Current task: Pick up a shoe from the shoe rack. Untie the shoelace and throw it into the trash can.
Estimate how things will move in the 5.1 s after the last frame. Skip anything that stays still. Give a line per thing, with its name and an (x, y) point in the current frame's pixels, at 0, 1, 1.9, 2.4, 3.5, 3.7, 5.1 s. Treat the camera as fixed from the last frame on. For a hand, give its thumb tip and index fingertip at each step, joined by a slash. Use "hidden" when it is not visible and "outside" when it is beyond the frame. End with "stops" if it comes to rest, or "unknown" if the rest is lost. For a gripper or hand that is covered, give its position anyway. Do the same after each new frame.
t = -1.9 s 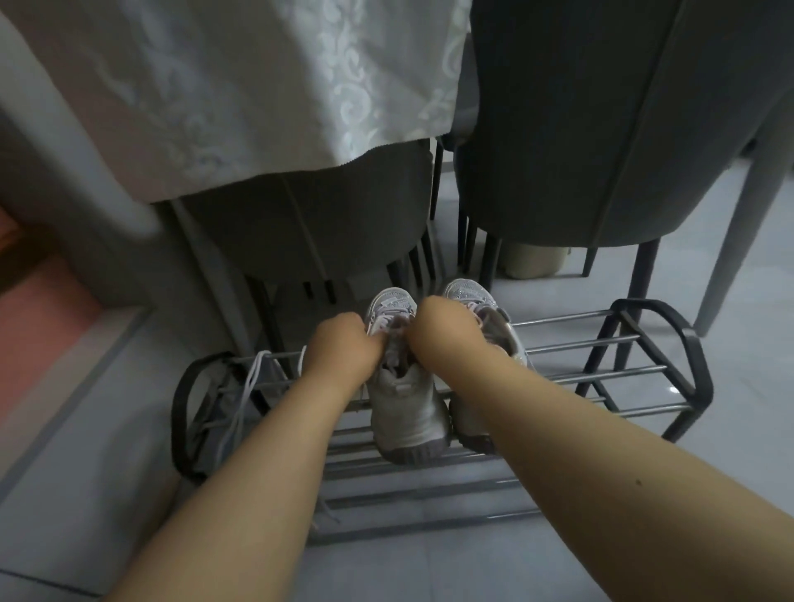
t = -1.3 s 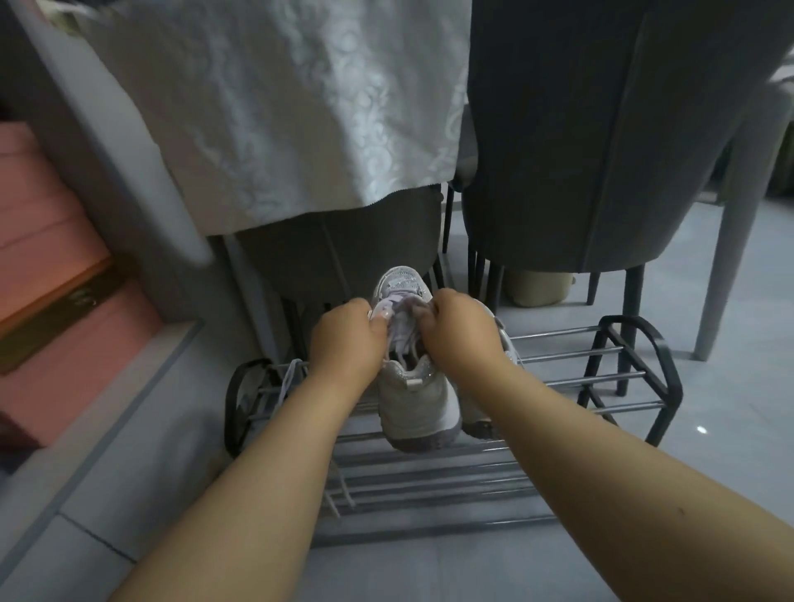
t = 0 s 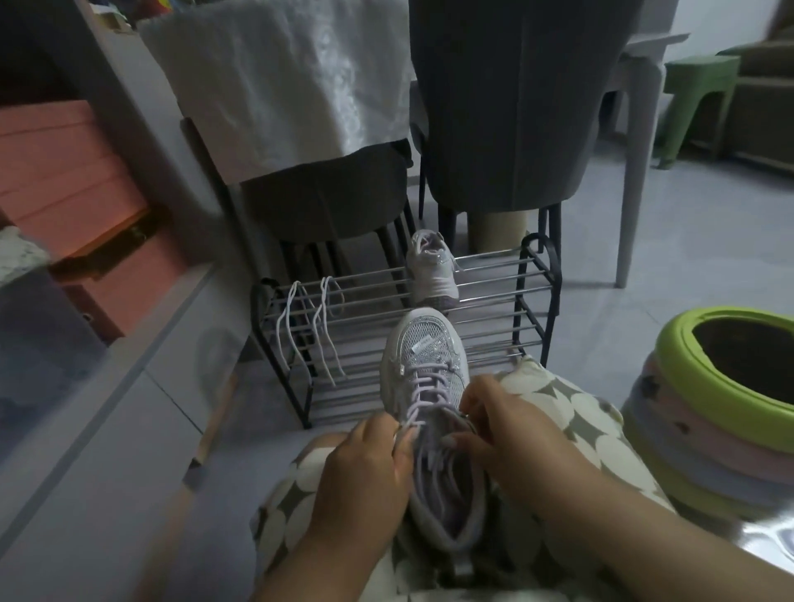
white sneaker: (433, 434) (416, 429) (416, 419) stops
pale lilac shoelace: (427, 397) (416, 416) (415, 397) (412, 393) (415, 396) (417, 399) (411, 401)
left hand: (413, 428)/(392, 451) (413, 450)/(388, 470) (403, 396)/(403, 420) (370, 384)/(364, 382) (388, 400)/(391, 406) (406, 409)/(400, 426) (354, 380)/(367, 397)
right hand: (437, 430)/(457, 405) (428, 450)/(447, 422) (428, 388)/(438, 387) (444, 368)/(457, 371) (445, 383)/(447, 368) (433, 421)/(443, 414) (429, 400)/(443, 401)

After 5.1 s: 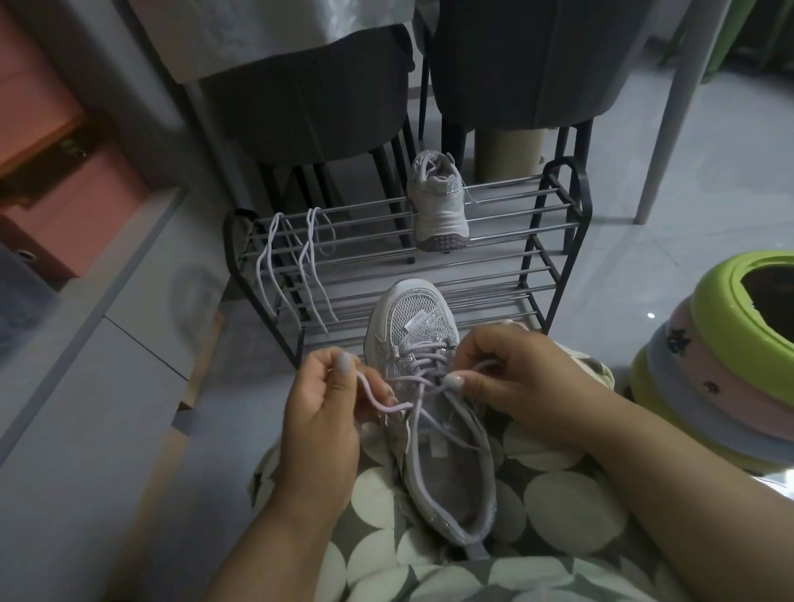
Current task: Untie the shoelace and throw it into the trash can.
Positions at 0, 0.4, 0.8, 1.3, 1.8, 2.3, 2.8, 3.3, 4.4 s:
pale lilac shoelace: (422, 381) (430, 377) (415, 376) (390, 388) (419, 383) (430, 398) (431, 397) (421, 384) (423, 372)
left hand: (347, 351)/(365, 370) (431, 398)/(417, 412) (349, 347)/(362, 372) (356, 328)/(368, 362) (368, 338)/(402, 372) (432, 379)/(416, 389) (430, 377)/(425, 394) (372, 350)/(364, 365) (317, 338)/(333, 353)
right hand: (445, 379)/(459, 376) (489, 298)/(507, 318) (431, 372)/(435, 371) (391, 391)/(404, 404) (439, 335)/(451, 368) (427, 375)/(446, 377) (418, 351)/(469, 380) (478, 334)/(483, 319) (495, 282)/(504, 318)

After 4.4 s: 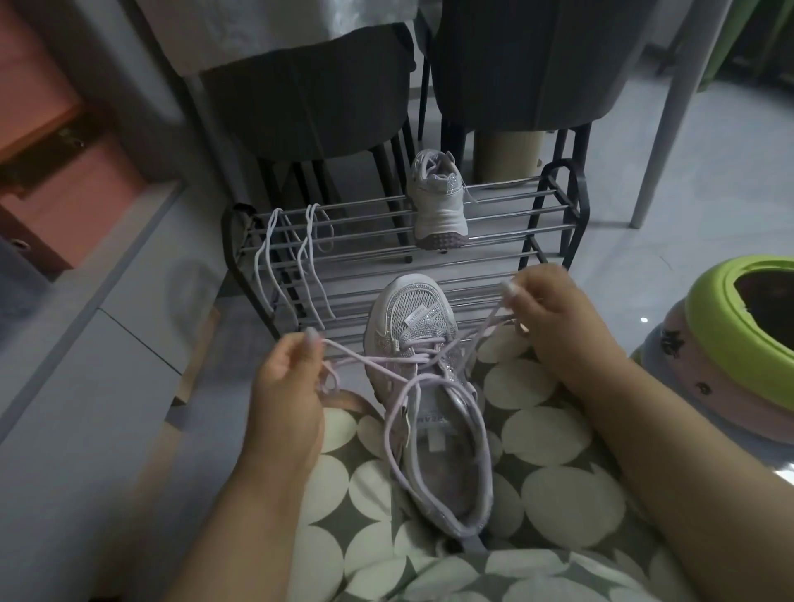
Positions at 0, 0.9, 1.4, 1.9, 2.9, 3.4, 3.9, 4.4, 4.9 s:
pale lilac shoelace: (422, 366) (417, 365) (420, 359) (426, 360) (411, 376) (420, 379) (423, 380) (417, 401) (421, 366)
left hand: (316, 331)/(332, 346) (320, 326)/(347, 340) (385, 343)/(386, 377) (423, 366)/(386, 404) (374, 328)/(408, 360) (415, 355)/(413, 362) (409, 351)/(415, 361) (413, 336)/(402, 380) (375, 312)/(378, 384)
right hand: (495, 279)/(503, 315) (510, 266)/(504, 291) (449, 339)/(469, 349) (436, 374)/(481, 375) (433, 336)/(437, 338) (438, 352)/(445, 350) (439, 357)/(439, 358) (424, 357)/(447, 363) (451, 329)/(468, 349)

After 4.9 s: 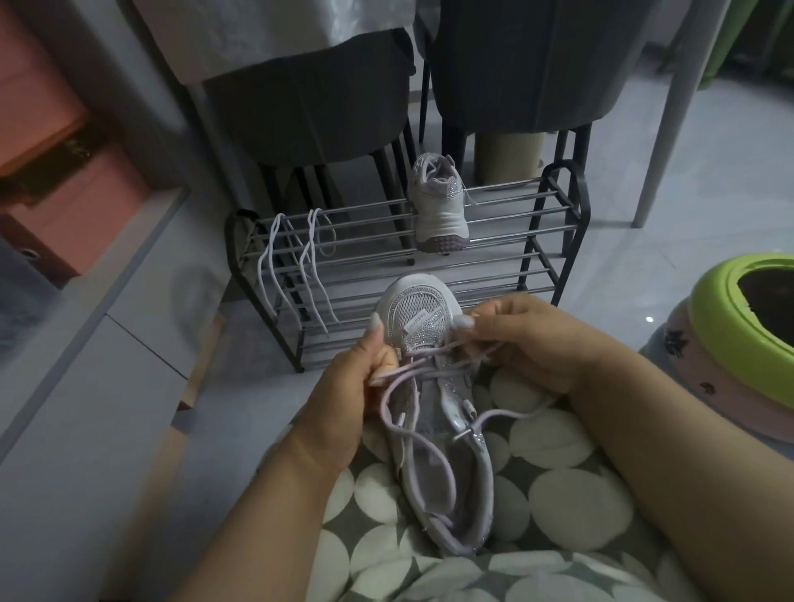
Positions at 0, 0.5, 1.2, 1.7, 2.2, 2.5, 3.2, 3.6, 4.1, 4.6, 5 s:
left hand: (376, 316)/(379, 388) (331, 320)/(341, 351) (385, 343)/(383, 363) (377, 356)/(371, 354) (407, 345)/(387, 363) (349, 319)/(356, 339) (362, 328)/(363, 365) (388, 346)/(375, 390) (373, 334)/(384, 352) (382, 335)/(377, 372) (400, 347)/(388, 376)
right hand: (451, 333)/(468, 352) (503, 297)/(521, 289) (453, 330)/(468, 340) (467, 323)/(477, 317) (439, 338)/(458, 338) (437, 334)/(458, 331) (490, 290)/(492, 302) (454, 328)/(476, 348) (480, 281)/(494, 315) (457, 306)/(478, 337) (445, 356)/(484, 373)

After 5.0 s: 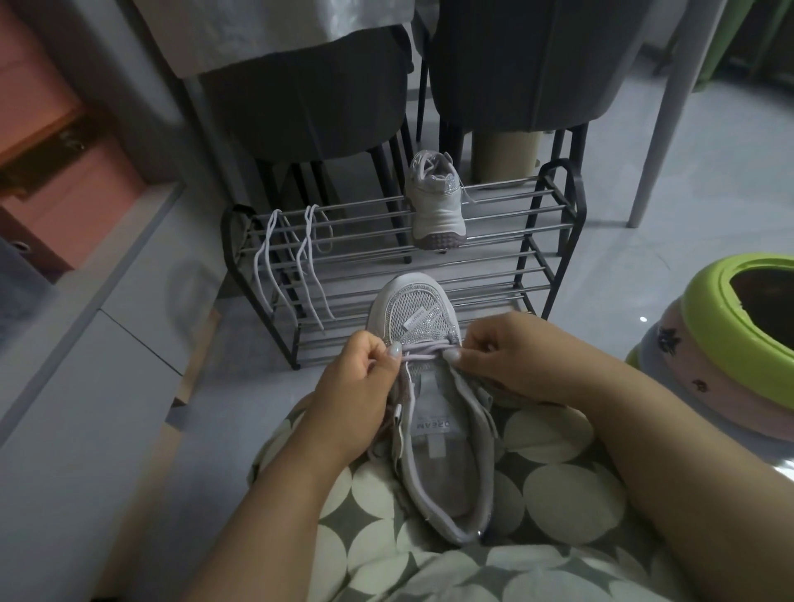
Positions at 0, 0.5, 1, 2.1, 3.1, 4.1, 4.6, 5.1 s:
pale lilac shoelace: (422, 354) (424, 355) (418, 347) (399, 253) (419, 242) (421, 240) (419, 258) (411, 207)
left hand: (397, 342)/(385, 370) (419, 360)/(382, 391) (399, 335)/(407, 374) (396, 219)/(412, 243) (401, 187)/(427, 220) (412, 233)/(435, 266) (422, 264)/(431, 289) (371, 172)/(381, 195)
right hand: (442, 351)/(480, 368) (437, 364)/(469, 369) (444, 333)/(467, 354) (421, 234)/(410, 252) (407, 236)/(409, 262) (421, 233)/(422, 256) (422, 234)/(419, 261) (450, 255)/(457, 272)

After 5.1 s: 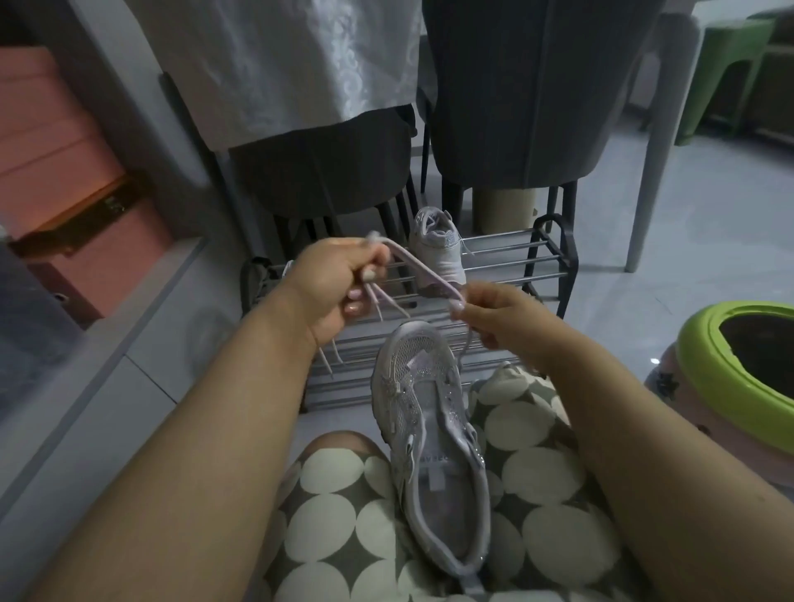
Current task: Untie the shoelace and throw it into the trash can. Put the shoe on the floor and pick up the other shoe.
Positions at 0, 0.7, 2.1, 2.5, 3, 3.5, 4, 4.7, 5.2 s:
white sneaker: (429, 444) (429, 444) (429, 444) (429, 444) (429, 444) (429, 444) (433, 446) (425, 429) (411, 395)
pale lilac shoelace: (412, 267) (439, 298) (535, 291) (709, 322) hidden hidden hidden hidden hidden
left hand: (377, 239)/(386, 259) (434, 289)/(462, 313) (515, 288)/(532, 291) (535, 307)/(549, 317) (512, 306)/(528, 315) (455, 296)/(472, 304) (430, 383)/(395, 406) (389, 385)/(379, 391) (393, 360)/(389, 365)
right hand: (448, 308)/(455, 323) (431, 264)/(427, 278) (520, 292)/(521, 304) (706, 313)/(707, 318) unknown

